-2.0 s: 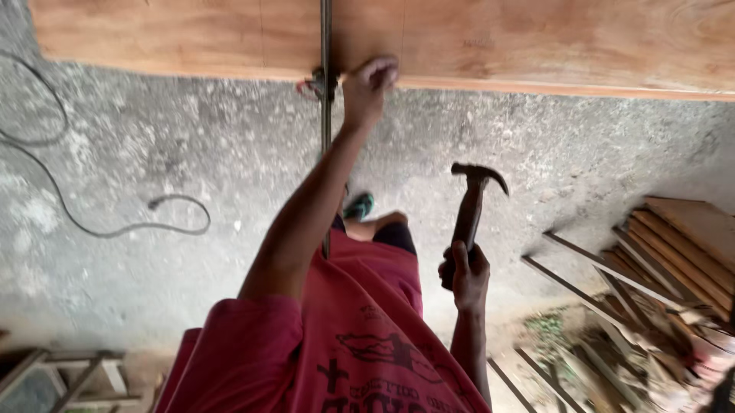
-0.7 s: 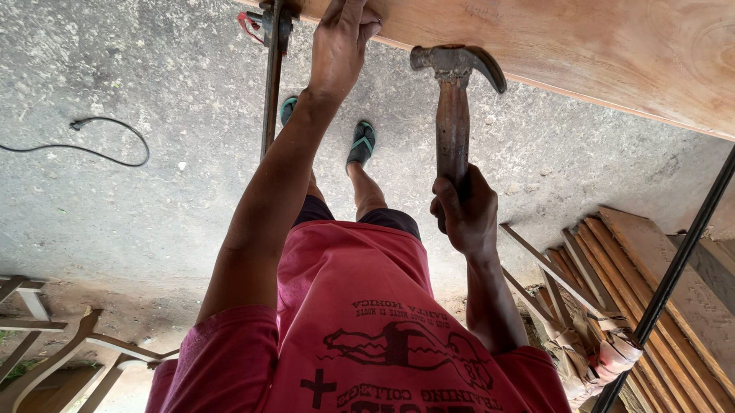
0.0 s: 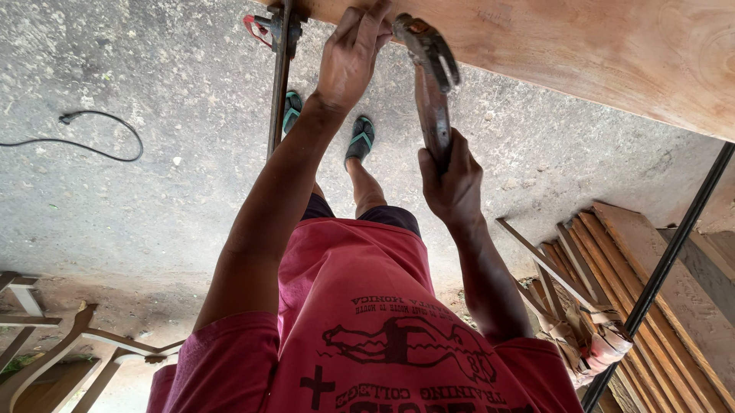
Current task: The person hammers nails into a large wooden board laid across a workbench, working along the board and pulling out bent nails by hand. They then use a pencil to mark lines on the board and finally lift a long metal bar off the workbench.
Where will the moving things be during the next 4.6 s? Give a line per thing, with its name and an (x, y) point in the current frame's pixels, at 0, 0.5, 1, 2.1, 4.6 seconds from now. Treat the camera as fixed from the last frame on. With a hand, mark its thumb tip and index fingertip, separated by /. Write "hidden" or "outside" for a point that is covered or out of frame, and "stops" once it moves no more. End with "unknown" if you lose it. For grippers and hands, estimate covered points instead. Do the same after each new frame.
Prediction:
claw hammer: (433, 98) (435, 94) (461, 93) (484, 90) (445, 107)
left hand: (387, 29)/outside (384, 25)/outside (371, 26)/(367, 20) (373, 20)/(375, 15) (346, 16)/(353, 1)
right hand: (425, 149)/(444, 132) (427, 144)/(448, 125) (445, 142)/(460, 129) (466, 153)/(454, 147) (426, 149)/(447, 132)

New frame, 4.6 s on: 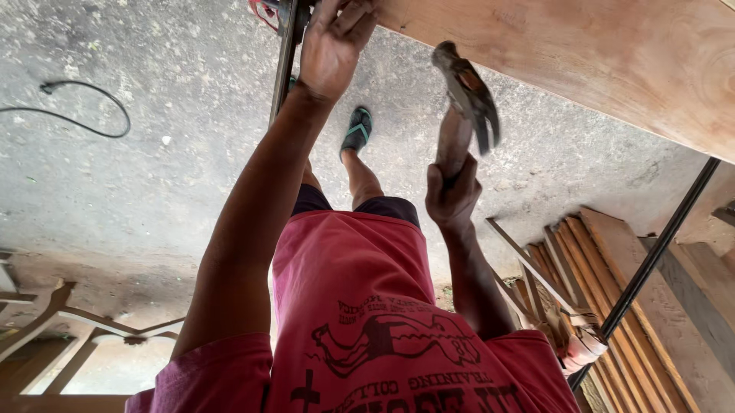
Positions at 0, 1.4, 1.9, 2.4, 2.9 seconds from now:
claw hammer: (457, 126) (450, 97) (445, 71) (478, 105) (443, 107)
right hand: (435, 167)/(457, 151) (432, 135)/(451, 123) (434, 134)/(451, 123) (451, 146)/(477, 126) (483, 120)/(481, 102)

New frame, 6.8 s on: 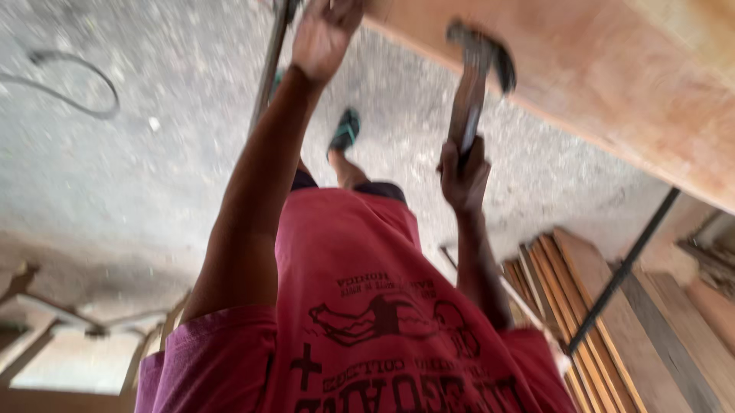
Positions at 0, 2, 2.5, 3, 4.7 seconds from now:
claw hammer: (469, 94) (497, 81) (489, 76) (491, 71) (495, 74)
left hand: (347, 17)/(360, 2) outside unknown
right hand: (448, 141)/(452, 145) (483, 114)/(512, 101) (477, 116)/(501, 104) (478, 110)/(501, 97) (484, 119)/(510, 95)

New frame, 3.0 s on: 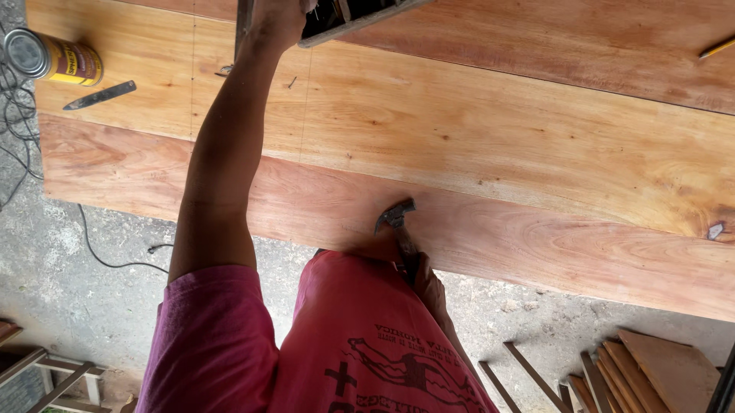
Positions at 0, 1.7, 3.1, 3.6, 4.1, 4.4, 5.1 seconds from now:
claw hammer: (403, 237) (403, 241) (414, 244) (388, 266) (386, 248) (381, 255) (361, 241)
small bunch of nails: (311, 9) (388, 133) hidden hidden hidden hidden hidden
right hand: (398, 269)/(418, 254) (402, 276)/(421, 254) (407, 277)/(426, 268) (376, 301)/(392, 288) (381, 287)/(384, 274) (380, 294)/(384, 281) (348, 283)/(360, 264)

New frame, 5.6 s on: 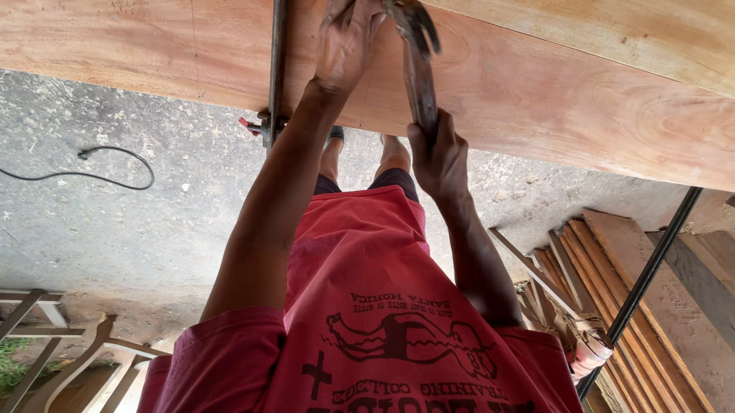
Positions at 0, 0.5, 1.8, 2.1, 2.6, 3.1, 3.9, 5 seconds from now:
claw hammer: (420, 78) (437, 80) (448, 94) (447, 89) (425, 75) (425, 84) (460, 83) (450, 93)
left hand: (383, 16)/outside (379, 15)/outside (357, 16)/outside (358, 19)/outside (358, 16)/outside (356, 21)/outside (357, 16)/outside outside
right hand: (415, 128)/(429, 118) (423, 130)/(439, 111) (425, 130)/(444, 115) (423, 130)/(443, 115) (419, 124)/(435, 109) (413, 122)/(435, 108) (458, 123)/(435, 128) (439, 135)/(433, 133)

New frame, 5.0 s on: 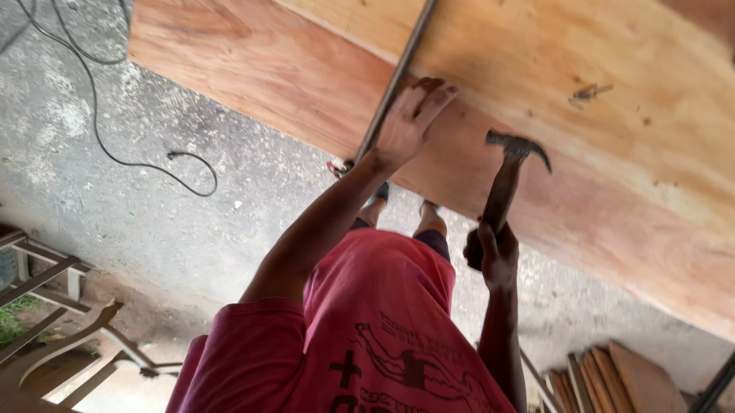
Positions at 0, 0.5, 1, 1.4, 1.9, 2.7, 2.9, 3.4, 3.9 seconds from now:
claw hammer: (501, 193) (536, 205) (548, 196) stops
flat pointed metal blade: hidden outside (480, 193) (475, 133) (476, 127) (478, 130) (477, 128) (474, 126) (471, 123)
single small nail: (462, 114) (462, 114) (462, 114) (462, 114) (460, 92) (461, 79) (460, 76) (468, 80) (471, 83)
left hand: (436, 94)/(443, 69) outside (443, 125)/(450, 86) (420, 126)/(437, 77) (431, 128)/(444, 86) (424, 131)/(441, 93) (425, 130)/(444, 92) (423, 135)/(437, 92) (418, 120)/(438, 83)
right hand: (484, 224)/(479, 221) (509, 228)/(557, 220) (479, 146)/(471, 155) (474, 135)/(475, 137) (478, 130)/(478, 134) (484, 133)/(483, 137) (479, 129)/(481, 133) (477, 127)/(479, 130) (476, 124)/(478, 126)

